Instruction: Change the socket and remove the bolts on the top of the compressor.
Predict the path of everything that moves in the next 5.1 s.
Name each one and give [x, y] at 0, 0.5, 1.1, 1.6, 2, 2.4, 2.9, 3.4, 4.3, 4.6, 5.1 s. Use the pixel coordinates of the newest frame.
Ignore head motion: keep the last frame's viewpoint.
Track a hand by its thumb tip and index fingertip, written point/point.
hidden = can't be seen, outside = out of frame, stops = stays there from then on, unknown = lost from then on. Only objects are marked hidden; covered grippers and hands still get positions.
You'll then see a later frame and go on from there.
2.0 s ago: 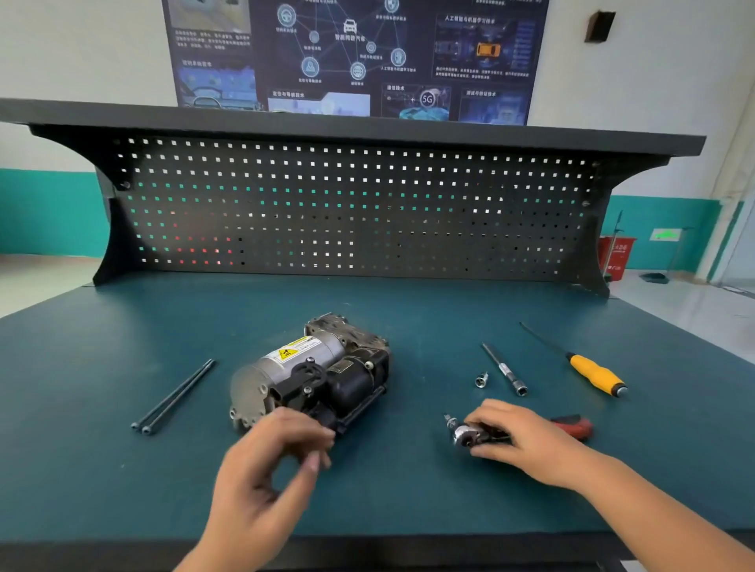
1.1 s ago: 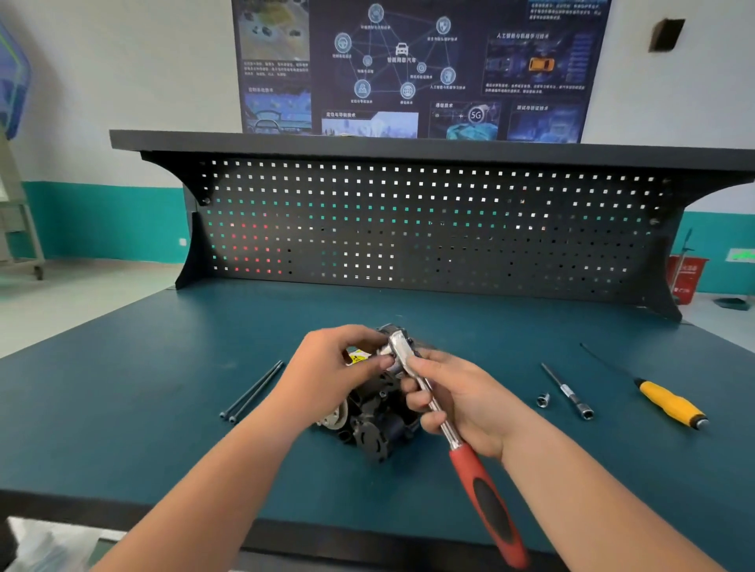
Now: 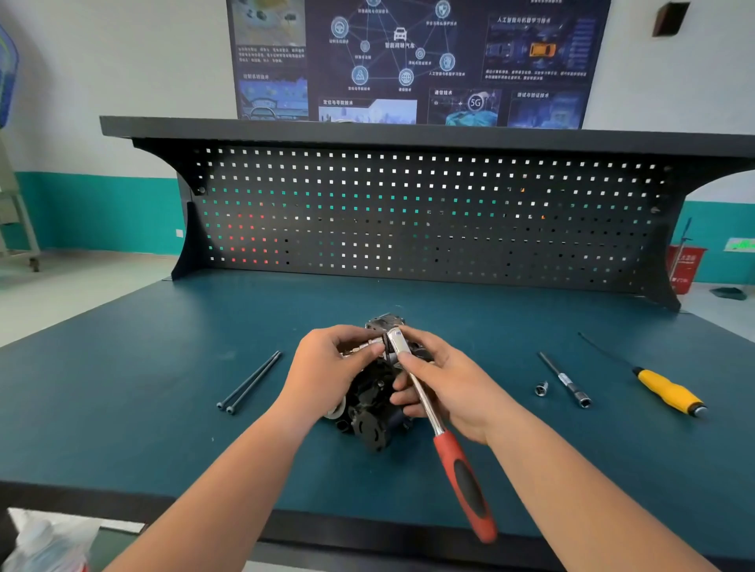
ratchet wrench with red handle: [440, 432] [446, 425] [479, 423] [531, 483] [518, 495] [525, 504] [537, 515] [534, 528] [486, 547] [503, 562] [514, 567]
chrome bit socket: [369, 347] [384, 327] [386, 348] [396, 373] [404, 396] [413, 422] [414, 430] [424, 437] [444, 424] [459, 417] [471, 461]
left hand: [381, 344]/[388, 335] [387, 322]/[392, 318] [417, 362]/[405, 339] [413, 443]/[420, 411] [441, 430]/[427, 412] [447, 428]/[438, 395] [461, 439]/[452, 425] [465, 448]/[451, 425] [470, 436]/[474, 405] [492, 430]/[481, 421] [506, 464]/[494, 431]
right hand: [394, 351]/[387, 328] [403, 336]/[398, 317] [415, 378]/[414, 321] [427, 447]/[409, 379] [439, 434]/[416, 372] [472, 416]/[442, 373] [479, 441]/[450, 390] [489, 439]/[450, 400] [500, 436]/[460, 441] [551, 467]/[475, 432] [546, 468]/[472, 416]

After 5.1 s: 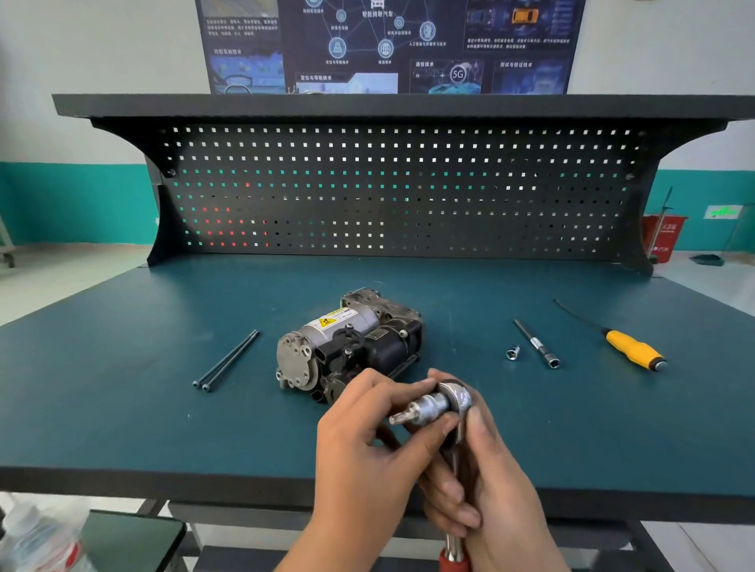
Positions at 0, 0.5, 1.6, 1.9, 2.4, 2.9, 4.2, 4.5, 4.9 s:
ratchet wrench with red handle: [454, 501] [442, 475] [440, 388] [444, 385] [450, 375] [463, 365] [461, 384] [468, 373] [443, 321]
chrome bit socket: [420, 412] [392, 417] [355, 335] [357, 335] [358, 335] [367, 347] hidden hidden hidden
left hand: [452, 411]/[442, 383] [438, 403]/[436, 366] [349, 356]/[351, 339] [351, 357]/[353, 338] [350, 359]/[350, 340] [370, 372]/[368, 356] [381, 353]/[394, 321] [379, 354]/[391, 321] [389, 361]/[367, 305]
right hand: [482, 409]/[424, 371] [446, 400]/[408, 457] [368, 315]/[370, 334] [371, 315]/[374, 332] [370, 312]/[374, 330] [368, 321]/[382, 342] [396, 343]/[403, 342] [447, 370]/[391, 397] [441, 302]/[443, 314]

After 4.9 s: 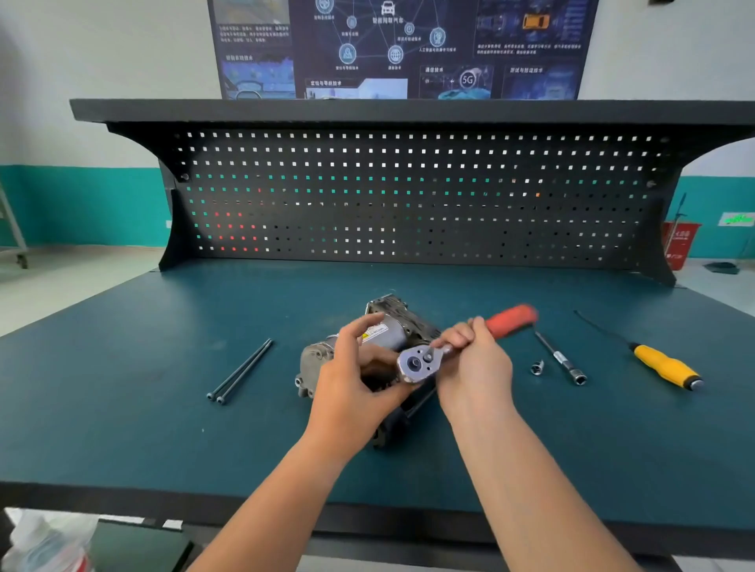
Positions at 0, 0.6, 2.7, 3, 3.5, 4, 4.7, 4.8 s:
ratchet wrench with red handle: [471, 337] [385, 318] [400, 292] [385, 286] [467, 316] [552, 382] [566, 429] [564, 428]
chrome bit socket: hidden hidden [401, 332] [401, 332] [441, 350] [463, 388] [494, 445] [488, 440]
left hand: [415, 380]/[394, 321] [415, 382]/[413, 386] [397, 335]/[408, 322] [400, 337]/[407, 325] [466, 364]/[454, 349] [518, 448]/[497, 369] [508, 433]/[498, 393] [500, 424]/[486, 388]
right hand: [468, 316]/[472, 329] [360, 283]/[356, 308] [391, 277]/[389, 280] [368, 268]/[369, 276] [459, 287]/[458, 291] [517, 365]/[530, 371] [503, 425]/[485, 399] [497, 422]/[484, 393]

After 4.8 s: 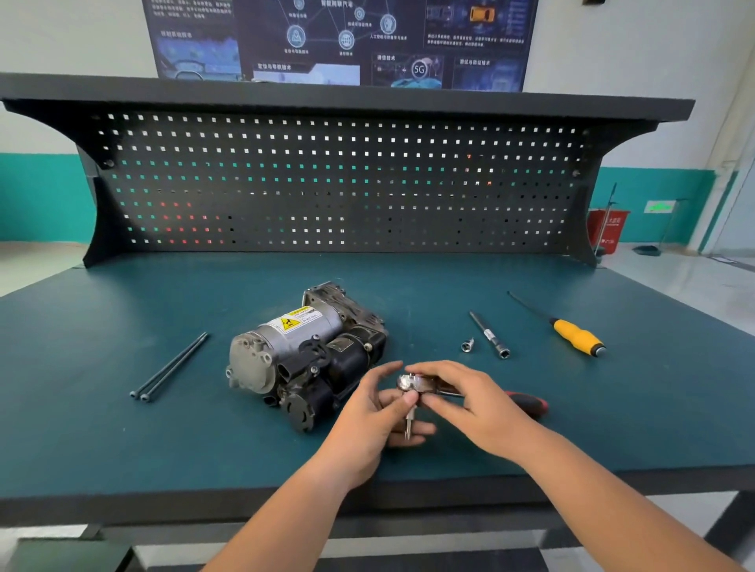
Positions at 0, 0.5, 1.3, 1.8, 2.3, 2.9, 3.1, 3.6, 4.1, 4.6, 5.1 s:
ratchet wrench with red handle: [475, 395] [476, 392] [482, 377] [578, 368] [576, 368] [576, 365] [545, 376] [483, 403] [467, 419] [451, 437] [446, 418]
chrome bit socket: [409, 413] [406, 402] [412, 395] [437, 354] [443, 335] stops
chrome bit socket: [467, 346] [467, 346] [467, 346] [467, 346] [467, 346] [456, 353] [422, 379] [401, 391] [372, 399] [374, 419] [372, 406]
left hand: [419, 397]/[411, 365] [407, 399]/[408, 378] [411, 394]/[419, 397] [438, 352]/[431, 349] [441, 331]/[437, 322] [463, 359]/[456, 346] [435, 382]/[439, 356] [402, 399]/[417, 389] [375, 407]/[393, 398] [377, 416]/[397, 420] [373, 414]/[393, 401]
right hand: [419, 395]/[405, 369] [415, 385]/[400, 368] [425, 356]/[412, 344] [517, 337]/[511, 330] [515, 335]/[508, 330] [516, 331]/[508, 322] [484, 344]/[475, 331] [422, 365]/[411, 343] [393, 383]/[383, 357] [401, 419]/[374, 387] [405, 405]/[391, 353]

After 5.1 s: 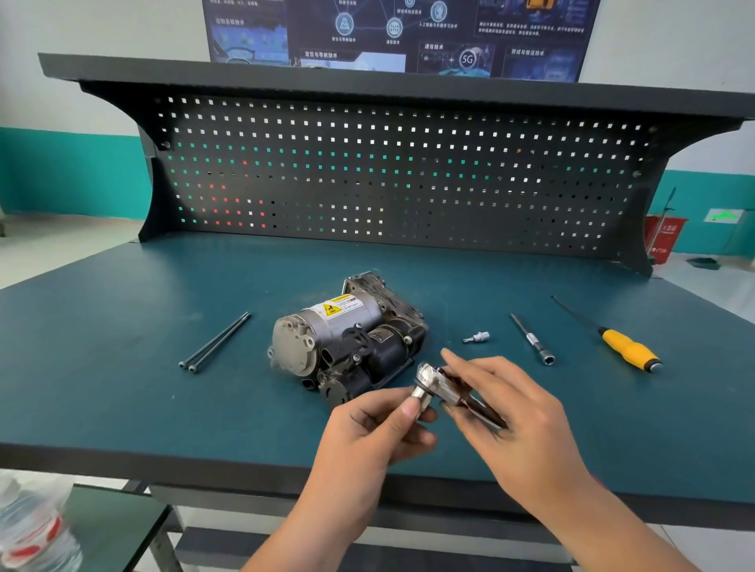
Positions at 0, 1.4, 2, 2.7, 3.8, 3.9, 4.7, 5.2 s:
ratchet wrench with red handle: [495, 421] [449, 371] [479, 364] [441, 328] [437, 308] [431, 303] [414, 284] [398, 268]
chrome bit socket: [419, 401] hidden hidden [365, 311] [361, 316] [365, 313] hidden hidden
left hand: [421, 409]/[441, 397] [413, 432]/[423, 403] [398, 375]/[366, 296] [364, 350]/[357, 317] [353, 337]/[365, 317] [368, 321]/[371, 291] [378, 327]/[372, 299] [379, 318]/[380, 312]
right hand: [451, 403]/[441, 349] [438, 432]/[444, 405] [422, 342]/[429, 351] [404, 299]/[400, 302] [396, 292]/[387, 296] [395, 291]/[385, 295] [393, 255]/[388, 270] [384, 257]/[392, 262]

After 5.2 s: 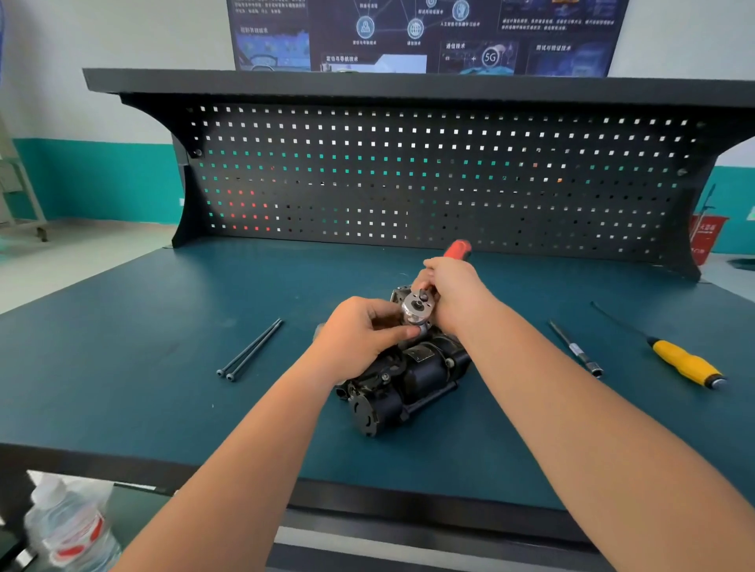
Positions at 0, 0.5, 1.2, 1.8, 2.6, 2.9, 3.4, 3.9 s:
ratchet wrench with red handle: [439, 277] [381, 262] [370, 268] [483, 322] [373, 267] [459, 299] [482, 311] [351, 269]
right hand: [423, 265]/[433, 271] [354, 264]/[361, 271] [346, 256]/[337, 259] [505, 308]/[498, 314] [336, 231]/[342, 250] [470, 277]/[472, 287] [497, 293]/[494, 301] [304, 258]/[319, 269]

